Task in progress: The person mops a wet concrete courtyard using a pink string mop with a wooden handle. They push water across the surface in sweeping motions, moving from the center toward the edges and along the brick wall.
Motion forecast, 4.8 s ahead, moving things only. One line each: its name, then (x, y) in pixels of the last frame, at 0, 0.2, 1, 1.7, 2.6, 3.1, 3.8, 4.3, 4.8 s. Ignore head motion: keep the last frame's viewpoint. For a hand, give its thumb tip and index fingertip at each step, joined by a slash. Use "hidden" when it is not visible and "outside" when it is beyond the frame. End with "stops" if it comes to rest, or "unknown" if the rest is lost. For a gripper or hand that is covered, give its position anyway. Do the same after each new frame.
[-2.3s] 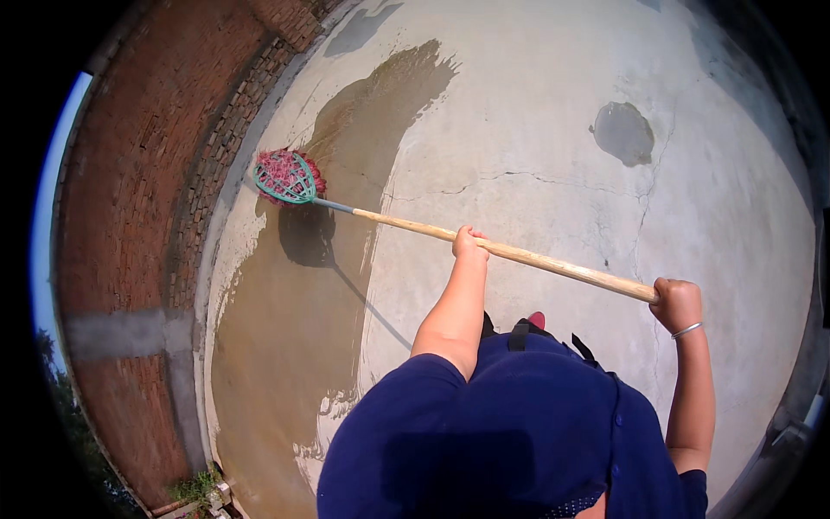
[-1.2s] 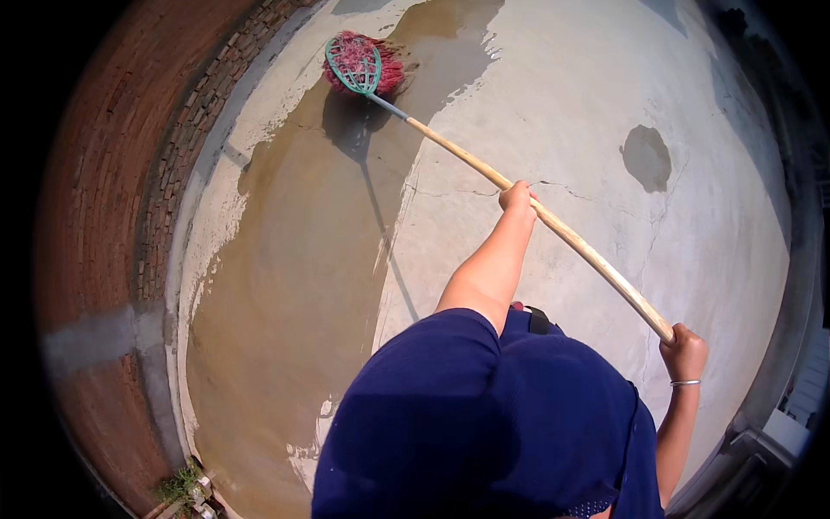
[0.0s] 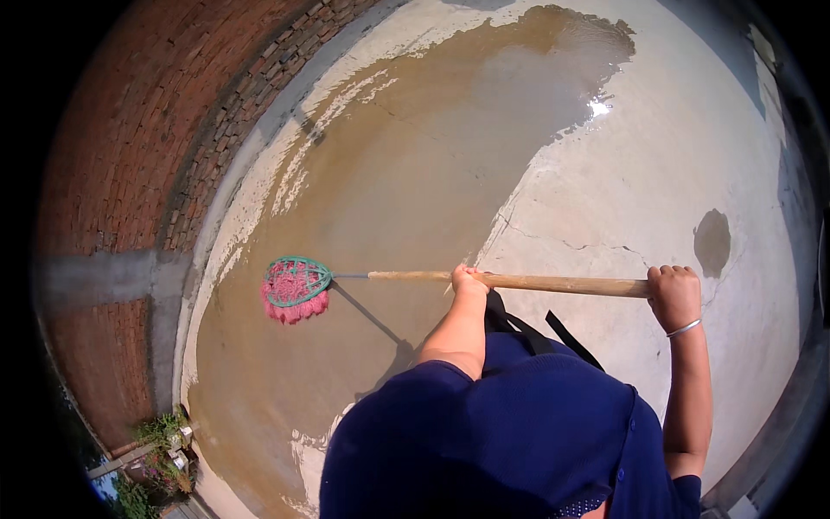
pink string mop with wooden handle: (431, 275) (469, 222) (570, 142) (390, 195) (503, 94) (565, 58) (672, 186) (726, 146) (750, 146)
left hand: (463, 265)/(464, 270) (510, 239)/(510, 244) (601, 201)/(597, 203) (414, 191)/(412, 197) (525, 145)/(523, 146) (585, 109)/(580, 109) (651, 200)/(655, 201) (717, 179)/(715, 180) (744, 172)/(742, 172)
right hand: (656, 287)/(659, 286) (675, 346)/(678, 346) (642, 410)/(646, 413) (618, 203)/(622, 200) (630, 278)/(632, 275) (656, 285)/(664, 284) (784, 264)/(783, 265) (788, 288)/(792, 286) (795, 282)/(798, 282)

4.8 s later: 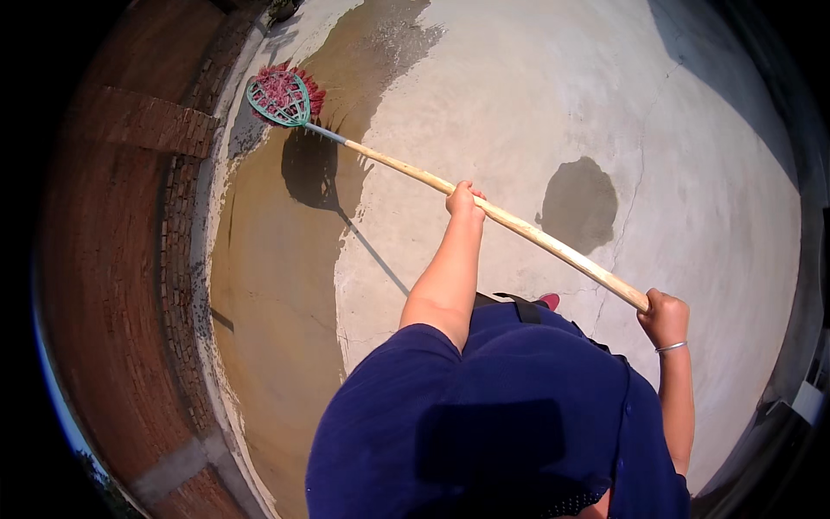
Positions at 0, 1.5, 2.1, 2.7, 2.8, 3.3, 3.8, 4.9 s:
pink string mop with wooden handle: (415, 173) outside outside (673, 35) (690, 53) (697, 45) outside outside
left hand: (469, 183)/(466, 187) (629, 36)/(627, 39) (617, 8)/(617, 7) (660, 29)/(661, 30) (673, 42)/(675, 42) (686, 37)/(688, 36) outside outside
right hand: (651, 305)/(656, 306) (741, 134)/(743, 133) (724, 33)/(727, 33) outside outside unknown

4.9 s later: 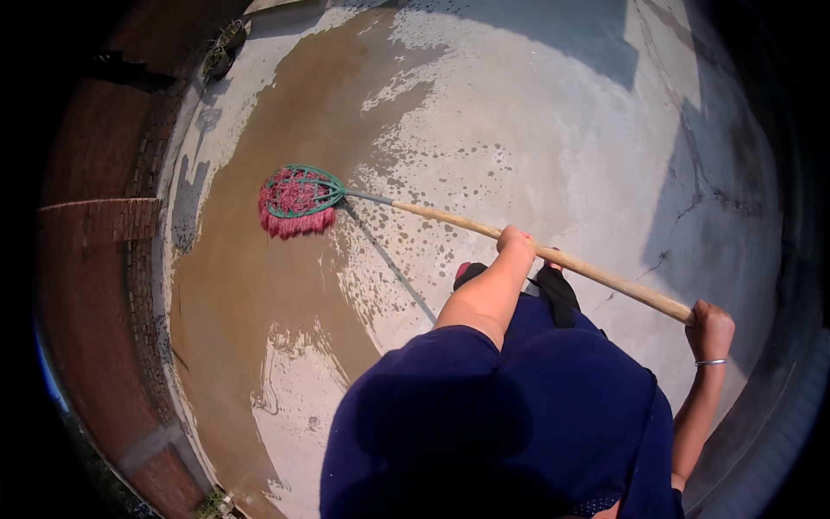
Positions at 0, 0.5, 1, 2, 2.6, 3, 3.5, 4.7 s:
pink string mop with wooden handle: (456, 219) (412, 158) (262, 219) (318, 115) (242, 123) (219, 135) (259, 83) (418, 62)
left hand: (511, 228)/(513, 231) (447, 150)/(444, 157) (293, 215)/(289, 220) (368, 139)/(363, 142) (282, 128)/(279, 133) (249, 150)/(243, 151) (293, 103)/(288, 104) (446, 80)/(447, 78)
right hand: (699, 314)/(702, 317) (673, 286)/(678, 288) (418, 181)/(417, 179) (423, 303)/(419, 303) (366, 135)/(364, 130) (271, 95)/(271, 96) (284, 139)/(279, 136) (655, 97)/(653, 96)

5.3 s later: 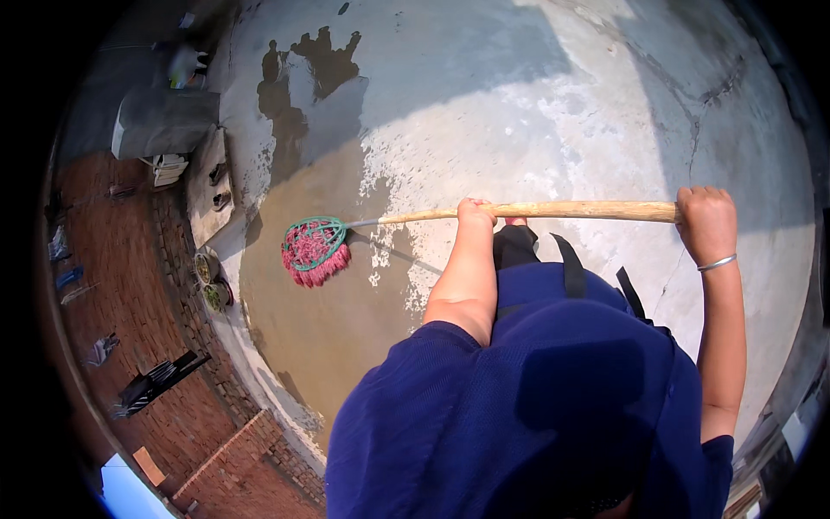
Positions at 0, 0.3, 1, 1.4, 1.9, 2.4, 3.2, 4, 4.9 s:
pink string mop with wooden handle: (441, 213) (420, 133) (537, 100) (539, 11) outside outside outside outside outside
left hand: (471, 201)/(471, 204) (452, 131)/(450, 137) (520, 105)/(522, 102) (539, 33)/(540, 29) outside outside outside outside outside
right hand: (689, 208)/(690, 212) (686, 149)/(692, 150) outside unknown

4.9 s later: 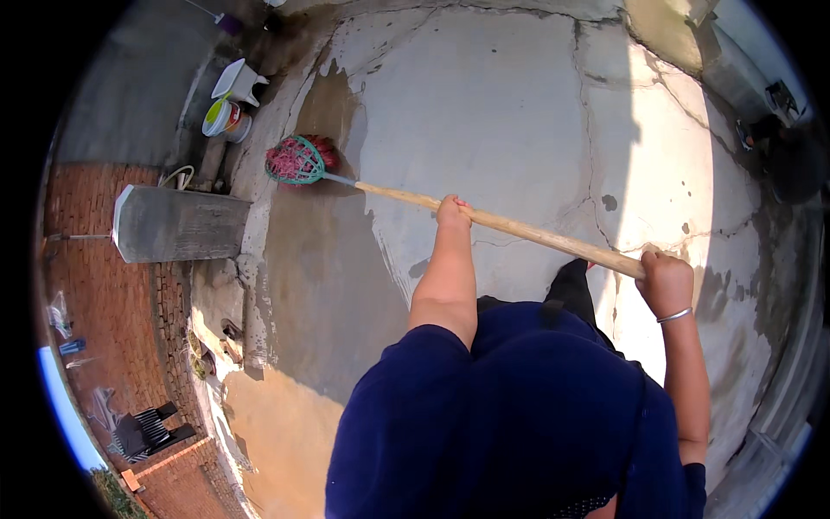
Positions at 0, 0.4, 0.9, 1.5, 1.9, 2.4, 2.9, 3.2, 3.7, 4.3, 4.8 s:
pink string mop with wooden handle: (420, 200) (485, 120) (555, 65) outside outside outside outside outside outside outside outside
left hand: (454, 193)/(453, 198) (504, 126)/(504, 128) (551, 86)/(551, 84) (453, 1)/(452, 1) outside outside outside outside outside outside outside
right hand: (645, 275)/(651, 269) (697, 119)/(697, 115) (674, 10)/(671, 9) outside outside outside outside outside outside outside outside

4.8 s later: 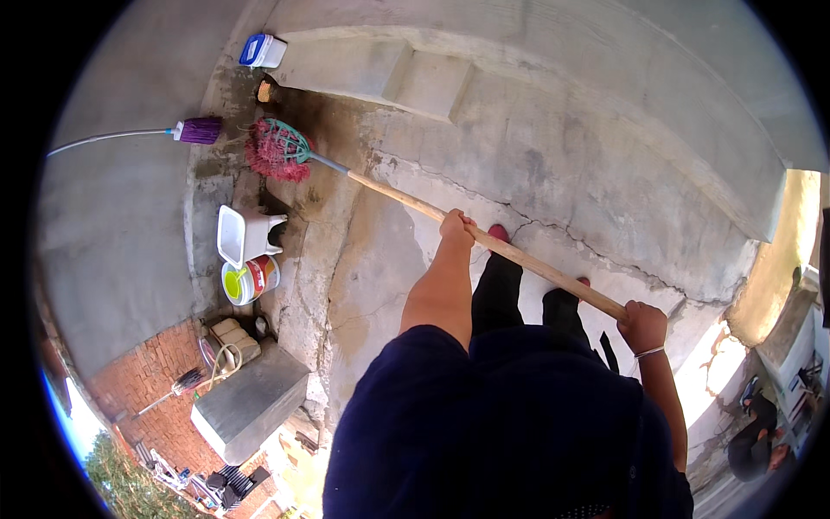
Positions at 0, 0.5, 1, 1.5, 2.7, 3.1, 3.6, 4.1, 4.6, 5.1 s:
pink string mop with wooden handle: (415, 204) (416, 216) (457, 213) (443, 344) outside outside outside outside outside outside
left hand: (463, 211)/(459, 216) (485, 221)/(485, 224) (521, 211)/(520, 217) (429, 298)/(438, 299) outside outside outside outside outside outside
right hand: (625, 318)/(632, 315) (666, 318)/(673, 312) (702, 303)/(709, 295) unknown

